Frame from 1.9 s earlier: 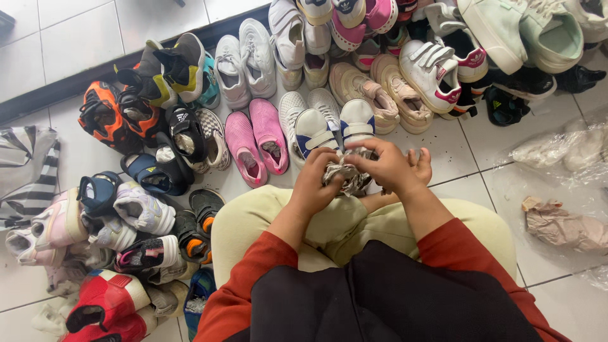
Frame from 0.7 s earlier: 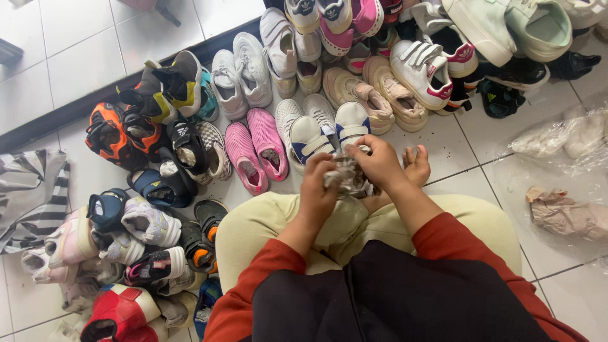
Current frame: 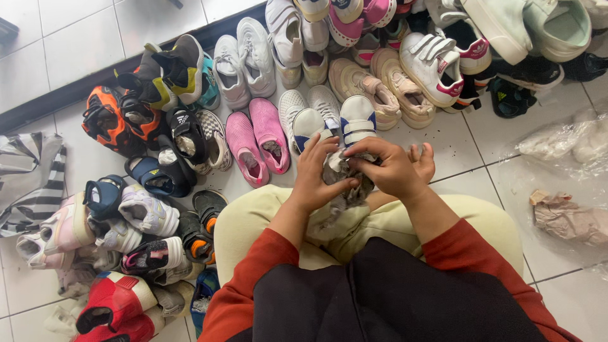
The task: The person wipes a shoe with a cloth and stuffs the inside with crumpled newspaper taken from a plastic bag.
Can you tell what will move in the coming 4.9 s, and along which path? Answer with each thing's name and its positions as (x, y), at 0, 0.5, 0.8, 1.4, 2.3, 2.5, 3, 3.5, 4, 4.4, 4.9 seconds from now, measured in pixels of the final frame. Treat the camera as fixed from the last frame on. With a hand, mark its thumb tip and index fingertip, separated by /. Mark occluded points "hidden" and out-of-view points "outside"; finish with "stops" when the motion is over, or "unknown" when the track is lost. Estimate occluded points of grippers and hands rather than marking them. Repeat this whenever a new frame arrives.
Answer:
large crumpled newspaper sheet: (346, 179) (347, 170) (353, 172) (351, 178) (360, 167) (346, 165) (355, 166) (354, 181) (353, 172) (358, 168) (355, 179)
left hand: (357, 183)/(338, 150) (358, 185)/(335, 152) (342, 161)/(333, 140) (339, 158)/(338, 149) (360, 174)/(356, 179) (361, 180)/(335, 144) (359, 180)/(342, 153) (343, 161)/(339, 163) (354, 178)/(344, 167) (344, 175)/(338, 170) (348, 189)/(330, 181)
right hand: (347, 161)/(345, 155) (339, 167)/(343, 145) (358, 140)/(358, 130) (345, 152)/(354, 143) (360, 131)/(366, 137) (349, 136)/(354, 142) (363, 131)/(363, 136) (342, 146)/(349, 146) (356, 135)/(361, 137) (379, 120)/(386, 124) (374, 174)/(368, 165)

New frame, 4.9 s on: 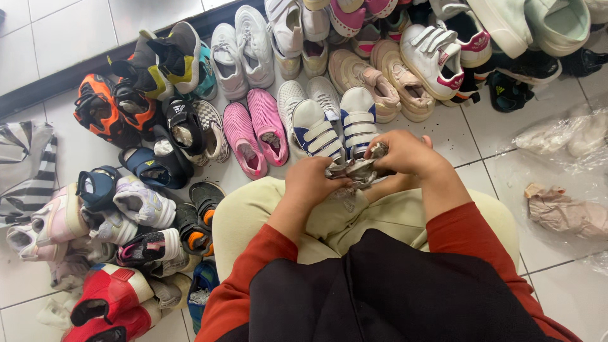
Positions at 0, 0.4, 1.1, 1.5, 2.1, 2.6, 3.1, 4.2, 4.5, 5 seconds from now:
white and blue velcro sneaker: (358, 123) (358, 123) (358, 123) (358, 123) (358, 123) (366, 128) (362, 114) (335, 138) (339, 139) (339, 135)
large crumpled newspaper sheet: (355, 172) (351, 171) (370, 203) (357, 194) (357, 194) (368, 194) (371, 203) stops
torn wad of newspaper: hidden hidden (389, 112) (360, 144) (372, 134) (381, 137) (393, 135) (359, 154) (360, 173) (355, 168)
left hand: (348, 182)/(330, 173) (334, 184)/(324, 178) (390, 214)/(365, 175) (369, 163)/(358, 144) (358, 158)/(322, 125) (362, 191)/(348, 173) (337, 147)/(333, 145) (326, 134)/(350, 137) (335, 139)/(347, 144) (335, 133)/(344, 140)
right hand: (375, 166)/(369, 157) (415, 127)/(406, 118) (391, 126)/(394, 109) (365, 163)/(355, 127) (356, 138)/(360, 129) (382, 145)/(382, 150) (376, 136)/(382, 143) (355, 155)/(354, 145) (386, 174)/(359, 173) (379, 166)/(353, 144)

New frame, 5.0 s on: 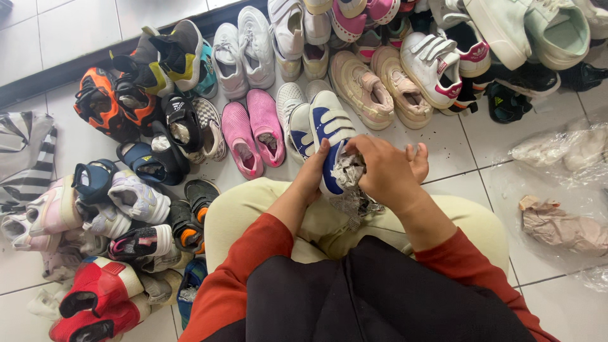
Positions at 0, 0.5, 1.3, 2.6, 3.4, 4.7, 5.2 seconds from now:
white and blue velcro sneaker: (333, 138) (333, 139) (339, 139) (341, 148) (340, 148) (333, 144) (327, 143)
torn wad of newspaper: (348, 171) (348, 158) hidden hidden hidden hidden hidden
left hand: (330, 136)/(340, 143) (329, 137)/(336, 139) (341, 147)/(335, 140) (339, 147)/(343, 147) (335, 149)/(340, 146) (332, 147)/(336, 146) (309, 130)/(339, 137)
right hand: (371, 170)/(346, 147) (363, 146)/(352, 142) (353, 149)/(356, 119) (353, 151)/(347, 119) (352, 151)/(352, 117) (347, 149)/(354, 120) (349, 151)/(350, 122)

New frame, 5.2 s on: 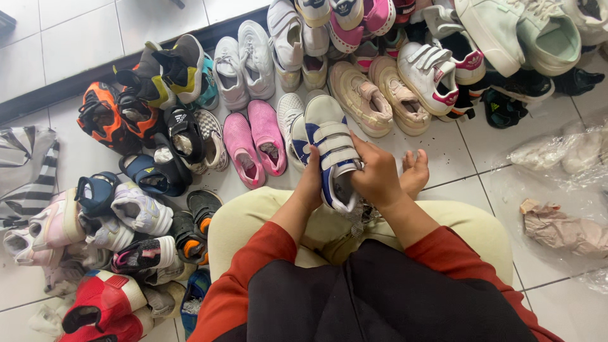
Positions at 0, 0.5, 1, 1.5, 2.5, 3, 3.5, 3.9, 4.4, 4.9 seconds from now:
white and blue velcro sneaker: (333, 151) (337, 149) (394, 134) (397, 160) stops
white and blue velcro sneaker: (300, 142) (300, 142) (318, 151) (317, 150) (309, 137) stops
large crumpled newspaper sheet: (364, 218) (364, 218) (364, 218) (351, 205) (355, 158) (349, 166) (354, 164) (357, 166) (358, 187) (360, 203)
left hand: (311, 139)/(340, 144) (323, 145)/(340, 139) (310, 154)/(290, 132) (316, 161)/(287, 136) (337, 160)/(329, 142) (323, 165)/(327, 140) (331, 162)/(327, 151) (317, 162)/(317, 143) (323, 170)/(330, 157) (344, 166)/(331, 137)
right hand: (351, 158)/(351, 130) (335, 172)/(355, 125) (387, 153)/(408, 110) (337, 193)/(351, 160) (365, 146)/(377, 142) (357, 154)/(385, 119) (373, 139)/(375, 134) (395, 135)/(419, 97) (356, 150)/(357, 144) (359, 157)/(349, 152)

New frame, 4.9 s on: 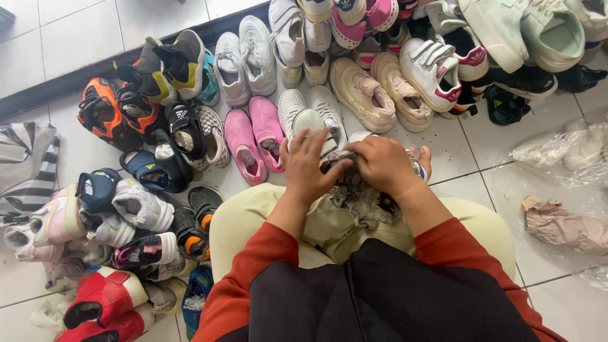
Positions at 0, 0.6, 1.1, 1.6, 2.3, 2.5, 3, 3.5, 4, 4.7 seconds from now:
large crumpled newspaper sheet: (360, 195) (358, 191) (361, 190) (362, 183) (358, 181) (361, 180) (364, 153) (340, 142) (329, 131) (323, 137)
left hand: (343, 162)/(330, 132) (342, 155)/(340, 155) (338, 153)/(338, 155) (340, 159)/(331, 154) (329, 151)/(318, 151) (343, 169)/(328, 142) (305, 157)/(296, 133) (267, 146)/(250, 130) (254, 145)/(237, 134) (290, 149)/(275, 124)
right hand: (358, 153)/(348, 148) (346, 148)/(351, 158) (348, 142)/(358, 153) (359, 154)/(360, 150) (349, 160)/(356, 148) (359, 158)/(361, 151) (408, 128)/(413, 122) (395, 125)/(420, 101) (406, 126)/(412, 122) (440, 117)/(441, 104)

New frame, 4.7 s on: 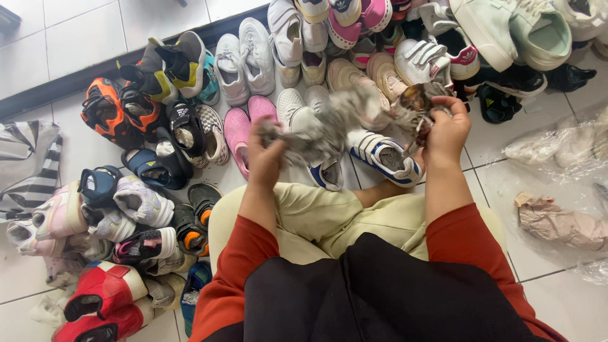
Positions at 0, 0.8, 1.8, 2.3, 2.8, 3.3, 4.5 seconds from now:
white and blue velcro sneaker: (321, 161) (321, 161) (321, 161) (321, 161) (321, 161) (316, 141) (328, 137)
large crumpled newspaper sheet: (320, 130) (355, 211) (347, 220) stops
torn wad of newspaper with color print: (416, 109) (396, 118) (330, 148) (344, 158) (361, 148) (348, 156) (336, 165)
left hand: (289, 143)/(275, 119) (353, 183)/(356, 182) (324, 145)/(328, 136) (337, 157)/(339, 137) (367, 179)/(330, 128) (332, 175)/(289, 129) (330, 155)/(312, 121)
right hand: (435, 112)/(436, 100) (406, 123)/(405, 106) (346, 160)/(334, 148) (348, 160)/(332, 129) (358, 141)/(354, 123) (349, 148)/(345, 134) (349, 167)/(340, 144)

